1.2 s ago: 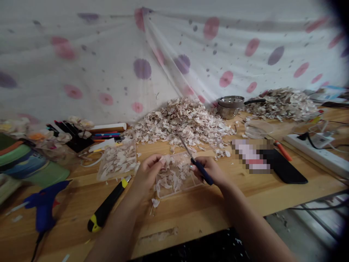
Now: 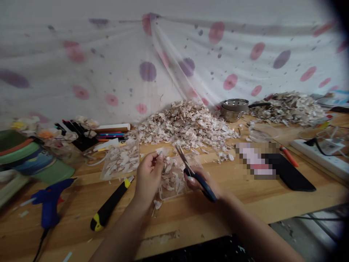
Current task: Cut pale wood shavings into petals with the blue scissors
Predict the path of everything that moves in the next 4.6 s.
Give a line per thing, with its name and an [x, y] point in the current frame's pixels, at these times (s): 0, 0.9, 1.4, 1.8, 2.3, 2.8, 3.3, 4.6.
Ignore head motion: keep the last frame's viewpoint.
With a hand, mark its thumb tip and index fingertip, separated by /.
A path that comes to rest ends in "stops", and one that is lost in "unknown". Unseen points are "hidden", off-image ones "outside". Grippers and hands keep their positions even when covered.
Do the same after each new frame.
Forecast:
blue-handled scissors: [191, 172] [188, 178] [188, 174] [187, 178] [189, 176] [189, 174] [194, 175] [201, 178]
pale wood shaving piece: [161, 152] [163, 153] [168, 156] [166, 155] [170, 157] [171, 158] [171, 160] [173, 163]
left hand: [163, 155]/[163, 158] [162, 157]/[162, 157] [171, 160]/[171, 163] [168, 159]/[168, 161] [173, 161]/[173, 164] [174, 163]/[175, 165] [176, 165]/[175, 166] [181, 170]/[178, 173]
right hand: [189, 182]/[189, 184] [183, 189]/[191, 189] [185, 182]/[189, 188] [186, 187]/[183, 189] [187, 183]/[183, 184] [189, 182]/[186, 185] [196, 185]/[197, 187] [205, 188]/[210, 189]

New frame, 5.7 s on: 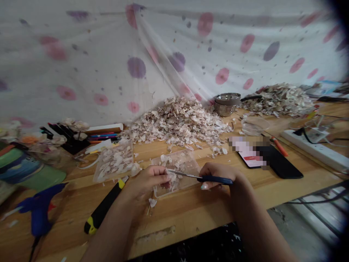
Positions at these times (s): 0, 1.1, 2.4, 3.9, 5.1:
blue-handled scissors: [200, 178] [190, 161] [189, 161] [186, 172] [189, 174]
pale wood shaving piece: [171, 175] [179, 180] [163, 157] [162, 161] [162, 162]
left hand: [174, 178]/[171, 182] [182, 184]/[179, 185] [163, 159]/[163, 158] [163, 161]/[163, 166] [159, 162]/[162, 168]
right hand: [202, 189]/[211, 188] [183, 170]/[188, 171] [180, 168]/[189, 170] [181, 183]/[189, 182] [190, 185]/[197, 186]

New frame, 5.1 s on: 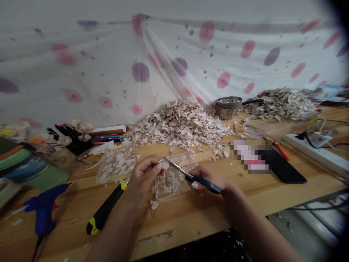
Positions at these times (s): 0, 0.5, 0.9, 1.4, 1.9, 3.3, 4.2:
blue-handled scissors: [191, 177] [192, 178] [193, 179] [195, 180] [197, 181] [187, 172] [196, 157]
pale wood shaving piece: [165, 164] [165, 166] [164, 167] [165, 170] [166, 174] [183, 187] [176, 165]
left hand: [162, 164]/[164, 170] [162, 166]/[164, 170] [162, 167]/[163, 172] [163, 170]/[164, 175] [165, 172]/[164, 177] [183, 189]/[181, 187] [176, 167]/[178, 170]
right hand: [192, 187]/[198, 188] [194, 189]/[200, 189] [195, 190]/[201, 189] [200, 191]/[205, 191] [201, 193]/[207, 192] [183, 182]/[191, 184] [187, 160]/[193, 167]

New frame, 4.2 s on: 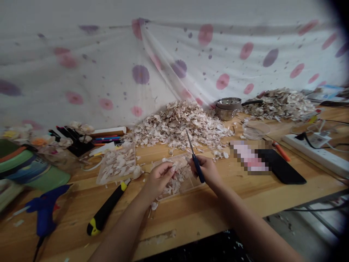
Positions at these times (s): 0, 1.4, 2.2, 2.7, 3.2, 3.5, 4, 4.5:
blue-handled scissors: [195, 158] [183, 176] [187, 174] [191, 165] [183, 176] [184, 177] [185, 171] [190, 166]
pale wood shaving piece: [176, 166] [166, 163] [182, 190] [177, 172] [165, 162] [166, 162] [167, 166] [178, 174]
left hand: [175, 168]/[177, 171] [165, 166]/[167, 167] [183, 190]/[179, 197] [176, 171]/[177, 178] [163, 165]/[167, 163] [163, 164]/[167, 163] [167, 165]/[167, 167] [178, 176]/[177, 180]
right hand: [186, 161]/[193, 167] [177, 185]/[179, 182] [182, 188]/[187, 186] [184, 171]/[187, 175] [178, 185]/[181, 183] [178, 185]/[183, 184] [179, 179]/[184, 181] [180, 175]/[184, 175]

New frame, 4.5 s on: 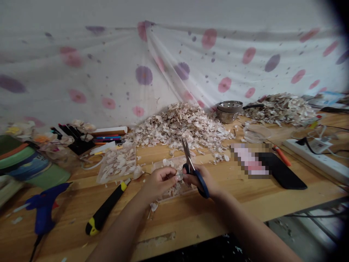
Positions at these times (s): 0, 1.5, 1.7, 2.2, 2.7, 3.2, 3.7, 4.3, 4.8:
blue-handled scissors: [192, 168] [192, 169] [191, 169] [185, 177] [185, 178] [185, 178] [185, 179] [186, 179] [187, 180]
pale wood shaving piece: [179, 175] [180, 173] [172, 166] [164, 161] [167, 162] stops
left hand: [180, 177]/[178, 181] [184, 175]/[181, 180] [175, 169]/[174, 174] [166, 165]/[169, 168] [169, 165]/[170, 168] [170, 166]/[171, 170] [170, 166]/[171, 171] stops
right hand: [182, 177]/[185, 177] [182, 176]/[186, 173] [182, 176]/[184, 174] [185, 186]/[184, 190] [184, 188]/[183, 191] [183, 187]/[183, 191] [184, 187]/[186, 192] [186, 188]/[189, 193] [187, 189]/[193, 192]

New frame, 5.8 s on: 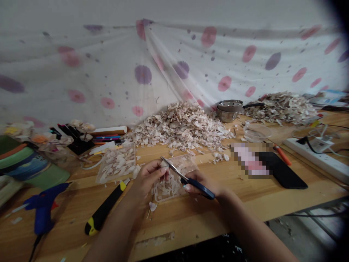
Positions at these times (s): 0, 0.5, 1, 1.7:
blue-handled scissors: [187, 180] [186, 180] [193, 165] [203, 154]
pale wood shaving piece: [164, 164] [164, 164] [166, 163] [128, 149]
left hand: [168, 168]/[167, 174] [168, 168]/[167, 173] [166, 163]/[172, 166] [130, 151]/[133, 151]
right hand: [185, 190]/[193, 193] [185, 190]/[192, 194] [185, 170]/[192, 178] [194, 155]/[199, 167]

